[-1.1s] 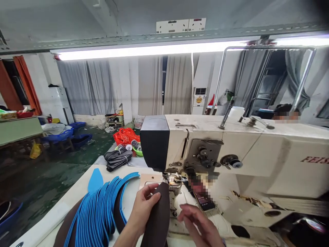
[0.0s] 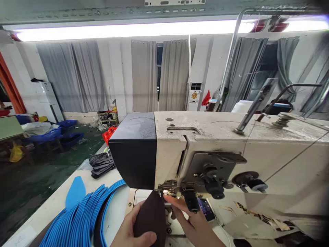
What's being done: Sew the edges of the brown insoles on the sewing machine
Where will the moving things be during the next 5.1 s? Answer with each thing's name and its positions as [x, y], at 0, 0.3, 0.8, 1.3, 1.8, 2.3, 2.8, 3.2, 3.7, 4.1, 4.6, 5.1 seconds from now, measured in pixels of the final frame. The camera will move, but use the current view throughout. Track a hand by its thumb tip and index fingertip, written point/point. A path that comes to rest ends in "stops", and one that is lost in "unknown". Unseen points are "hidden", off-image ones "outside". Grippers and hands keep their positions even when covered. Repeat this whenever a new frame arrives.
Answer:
brown insole with blue backing: [152, 220] [151, 218] [151, 213] [155, 213] [155, 207] [146, 195] [140, 223] [143, 226] [153, 227] [156, 223] [152, 220] [151, 208]
left hand: [154, 234]/[154, 203] [155, 236]/[153, 203] [158, 211]/[155, 195] [159, 211]/[157, 198] [157, 215]/[157, 191] [158, 196]/[153, 191] [155, 195]/[154, 192] [161, 204]/[158, 201] [163, 205]/[159, 197] [161, 237]/[156, 221] [161, 230]/[155, 200] [159, 207]/[156, 199]

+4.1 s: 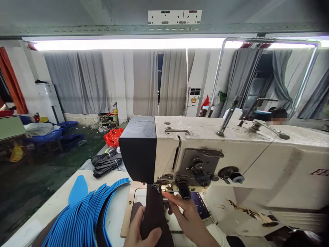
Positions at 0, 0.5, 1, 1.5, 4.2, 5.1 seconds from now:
brown insole with blue backing: [155, 216] [152, 212] [151, 202] [152, 190] [129, 183] [129, 183]
left hand: [159, 225]/[155, 215] [159, 219]/[154, 195] [158, 200]/[155, 194] [157, 190]/[152, 187] [158, 201]/[155, 190] [155, 221]/[153, 204]

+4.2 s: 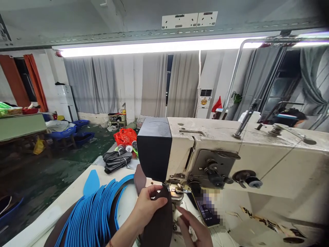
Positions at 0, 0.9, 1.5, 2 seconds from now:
brown insole with blue backing: [159, 220] [159, 214] [159, 210] [162, 209]
left hand: [168, 199]/[164, 189] [166, 218]/[163, 202] [166, 205]/[164, 193] [167, 196]/[163, 188]

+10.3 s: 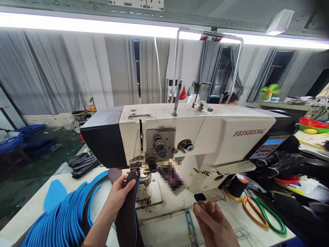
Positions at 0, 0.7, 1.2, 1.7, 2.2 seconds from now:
brown insole with blue backing: [128, 214] [125, 203] [131, 197] [134, 196] [135, 193]
left hand: [137, 179]/[134, 182] [138, 183]/[137, 180] [139, 184]/[138, 178] [138, 191]/[136, 185] [138, 194]/[134, 186]
right hand: [196, 206]/[210, 212] [154, 188]/[146, 174] [152, 179]/[141, 174] stops

